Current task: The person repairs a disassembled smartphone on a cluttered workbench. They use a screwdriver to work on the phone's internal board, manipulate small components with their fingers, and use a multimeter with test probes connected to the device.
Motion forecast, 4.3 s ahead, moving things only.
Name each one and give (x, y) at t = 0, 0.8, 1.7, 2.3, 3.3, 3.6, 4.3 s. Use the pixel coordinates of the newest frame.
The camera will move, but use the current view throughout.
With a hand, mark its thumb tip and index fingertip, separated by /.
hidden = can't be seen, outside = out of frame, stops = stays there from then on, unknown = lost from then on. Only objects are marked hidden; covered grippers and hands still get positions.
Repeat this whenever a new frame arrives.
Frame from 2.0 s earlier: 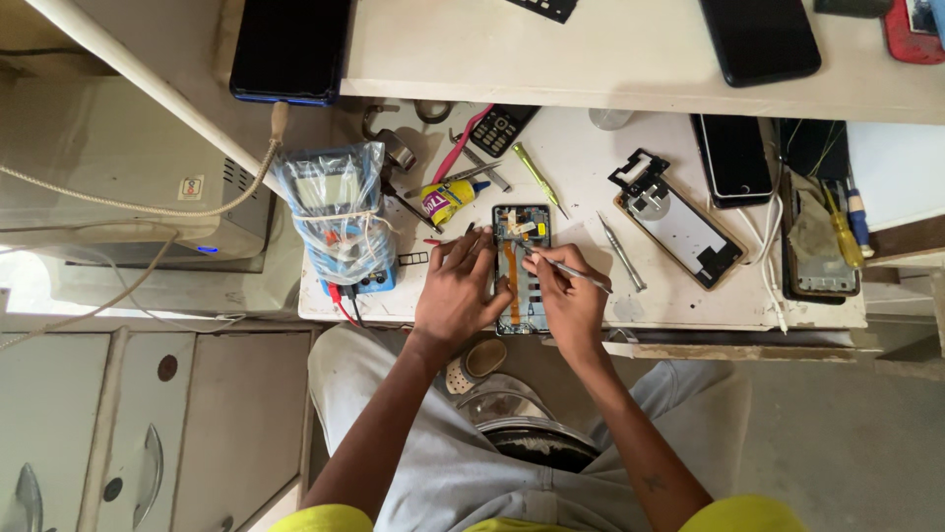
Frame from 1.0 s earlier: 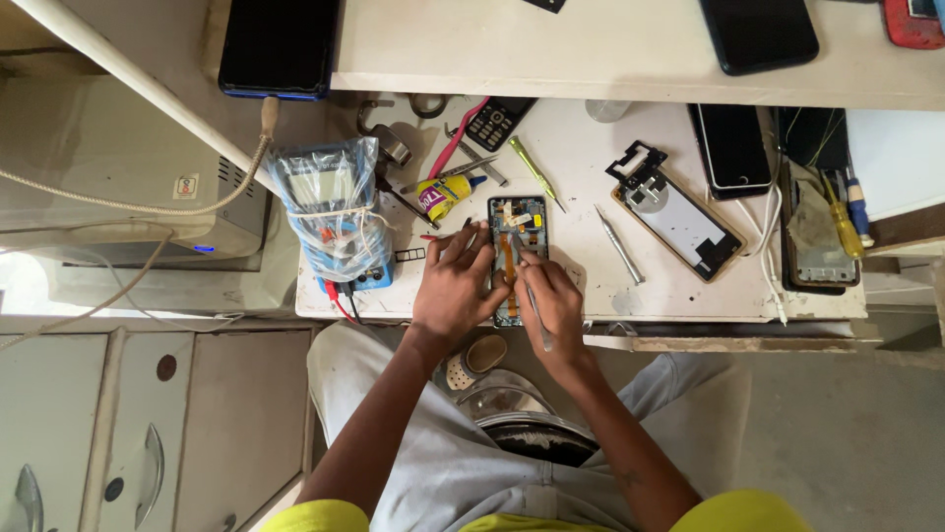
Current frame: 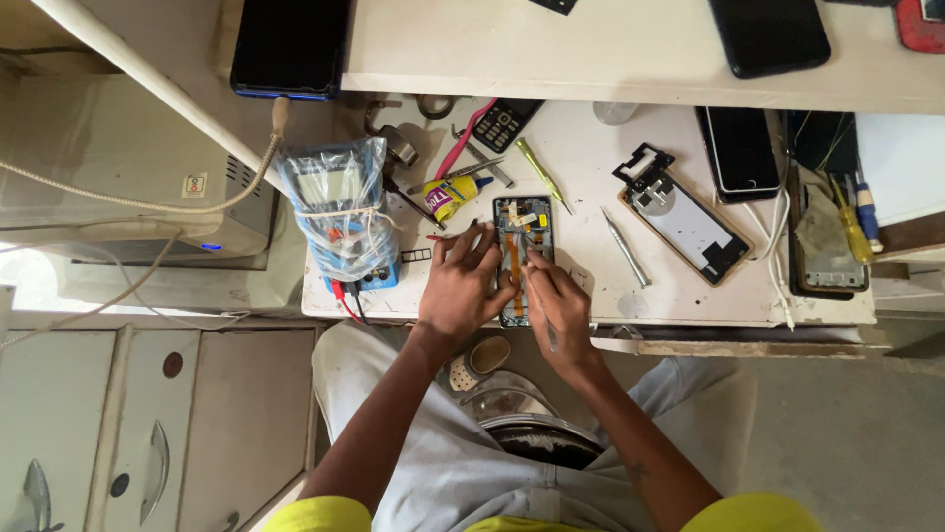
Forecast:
left hand: (511, 284)/(497, 252) (513, 231)/(497, 190) (511, 228)/(500, 212) (510, 234)/(504, 207) (514, 236)/(506, 208) (513, 233)/(506, 206) (509, 233)/(498, 193)

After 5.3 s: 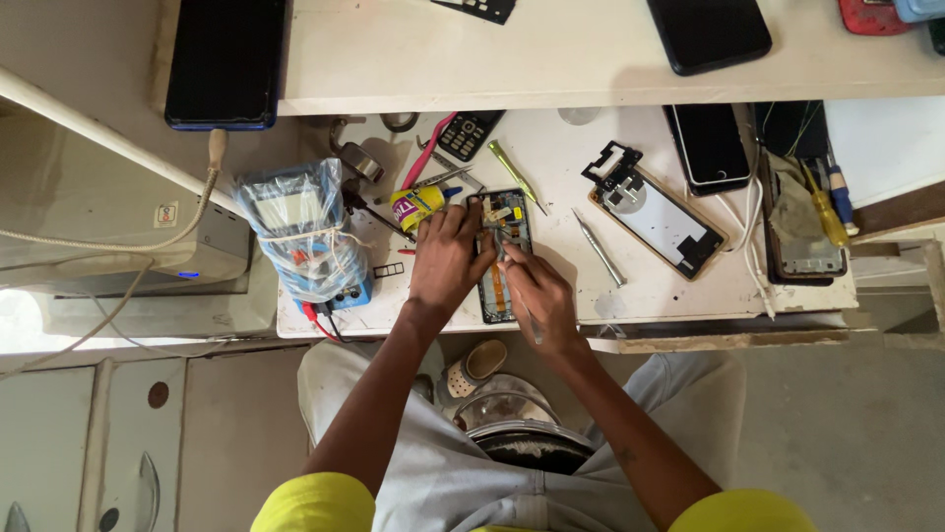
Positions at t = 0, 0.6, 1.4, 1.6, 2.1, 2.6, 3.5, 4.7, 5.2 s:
thin metal tweezers: (520, 296) (519, 295) (520, 296) (520, 295) (520, 294) (518, 296) (513, 293) (517, 290) (540, 269)
left hand: (490, 240)/(476, 200) (491, 240)/(478, 202) (489, 240)/(471, 211) (489, 238)/(472, 209) (491, 239)/(475, 209) (491, 239)/(475, 211) (491, 230)/(471, 219) (483, 235)/(474, 214) (490, 241)/(477, 206)
right hand: (504, 270)/(505, 261) (503, 268)/(504, 262) (502, 268)/(505, 263) (505, 267)/(504, 257) (504, 267)/(507, 264) (502, 269)/(505, 263) (502, 268)/(503, 259) (503, 269)/(508, 263) (518, 257)/(519, 246)

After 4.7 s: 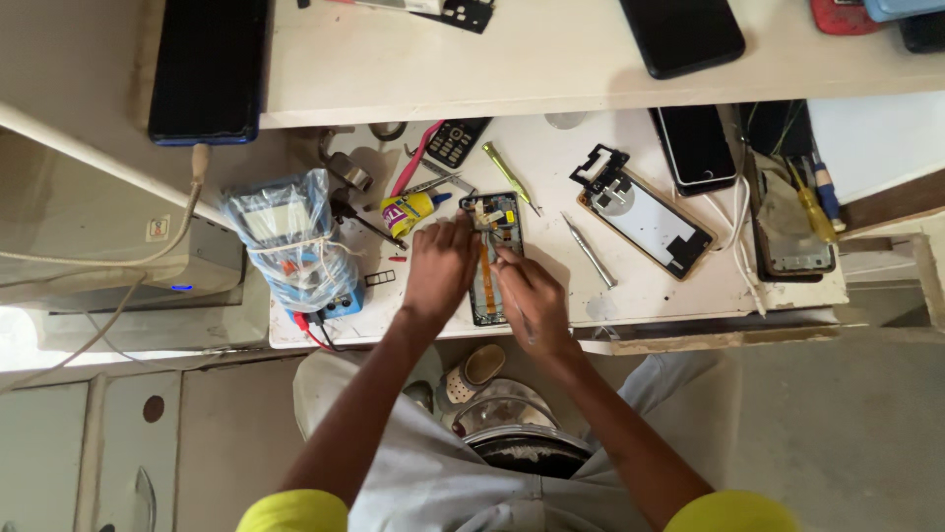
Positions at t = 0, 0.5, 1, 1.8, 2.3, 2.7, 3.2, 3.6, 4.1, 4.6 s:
thin metal tweezers: (511, 294) (533, 273) (506, 306) (510, 296) (519, 289) (518, 289) (533, 287) (529, 286) stops
right hand: (496, 273)/(501, 267) (510, 261)/(512, 250) (485, 297)/(497, 264) (501, 349)/(497, 317) (522, 339)/(531, 348) (526, 342)/(537, 358) (555, 328)/(560, 343) (551, 326)/(559, 344) (547, 326)/(555, 344) (544, 327)/(551, 344)

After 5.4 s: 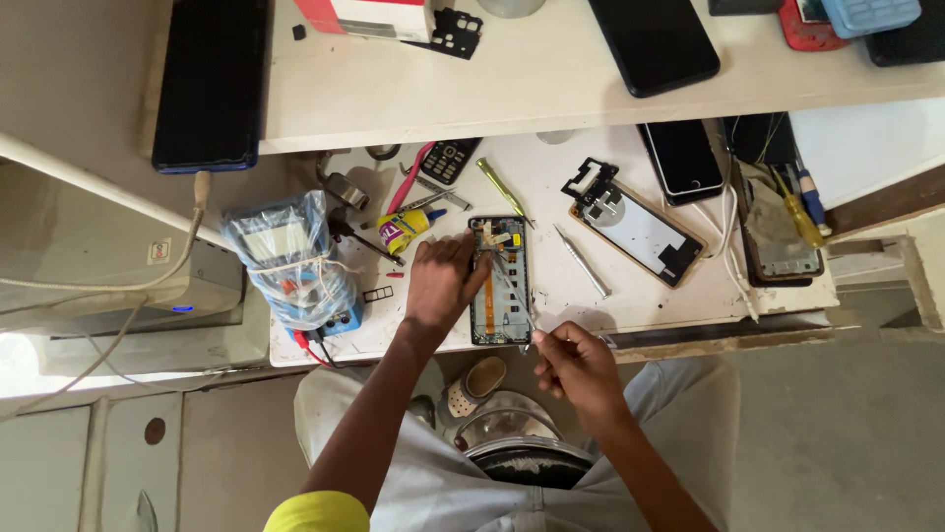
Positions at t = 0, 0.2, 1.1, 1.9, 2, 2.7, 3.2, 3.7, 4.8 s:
right hand: (540, 336)/(545, 357) (530, 343)/(534, 361) (535, 333)/(537, 357) (518, 336)/(528, 358) (515, 336)/(525, 356) (511, 336)/(529, 360) (515, 336)/(534, 361) (515, 339)/(531, 362) (524, 358)/(531, 384)

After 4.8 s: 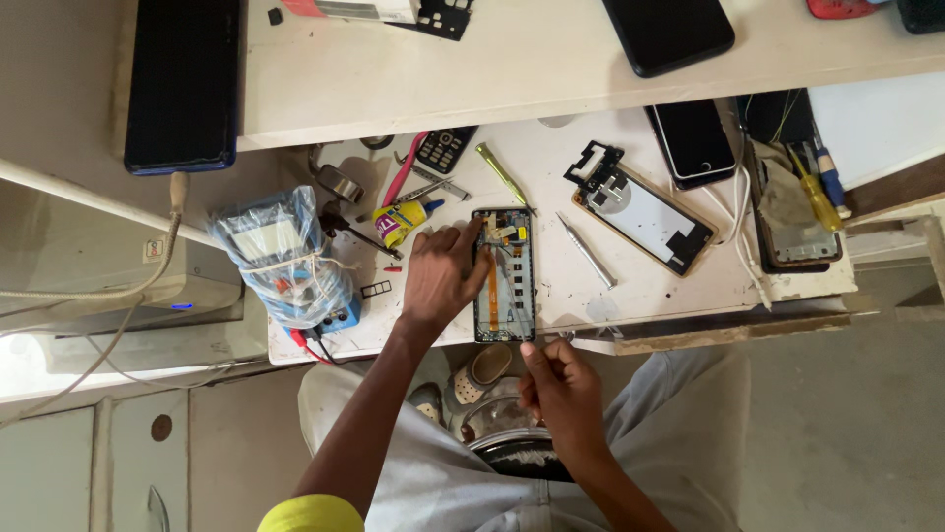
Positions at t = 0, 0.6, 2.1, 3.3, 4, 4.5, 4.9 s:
thin metal tweezers: (514, 300) (515, 300) (551, 310) (558, 190) (571, 181) (585, 198) (581, 205)
right hand: (528, 348)/(536, 374) (531, 348)/(537, 375) (575, 347)/(573, 351) (570, 162)/(582, 171) (582, 167)/(573, 170) (620, 181)/(613, 189) (623, 196)/(618, 197)

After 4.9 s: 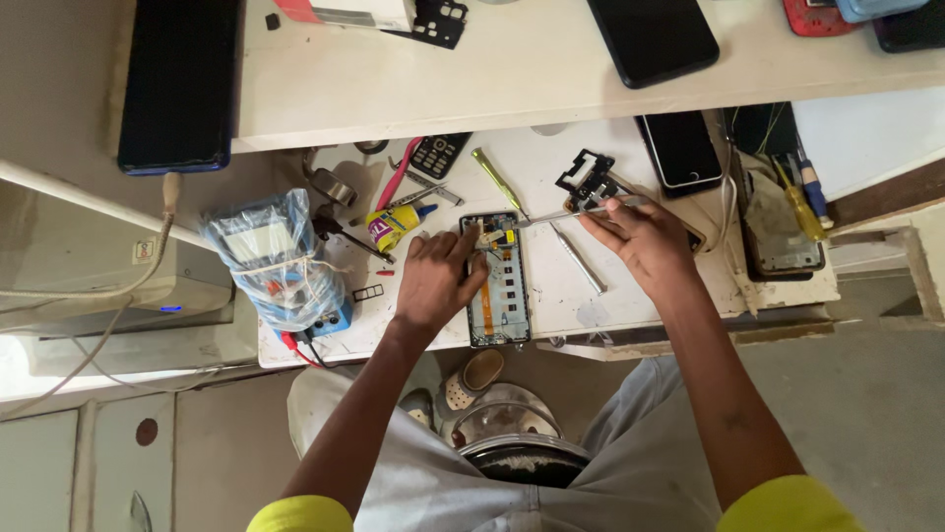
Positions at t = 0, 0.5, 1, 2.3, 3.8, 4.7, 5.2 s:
thin metal tweezers: (573, 213) (564, 211) (563, 209) (567, 202) (562, 202) (598, 255) hidden
right hand: (614, 204)/(610, 205) (606, 192)/(604, 196) (603, 191)/(600, 195) (600, 186)/(595, 192) (602, 186)/(599, 188) (588, 201)/(572, 198) (520, 262)/(505, 225)

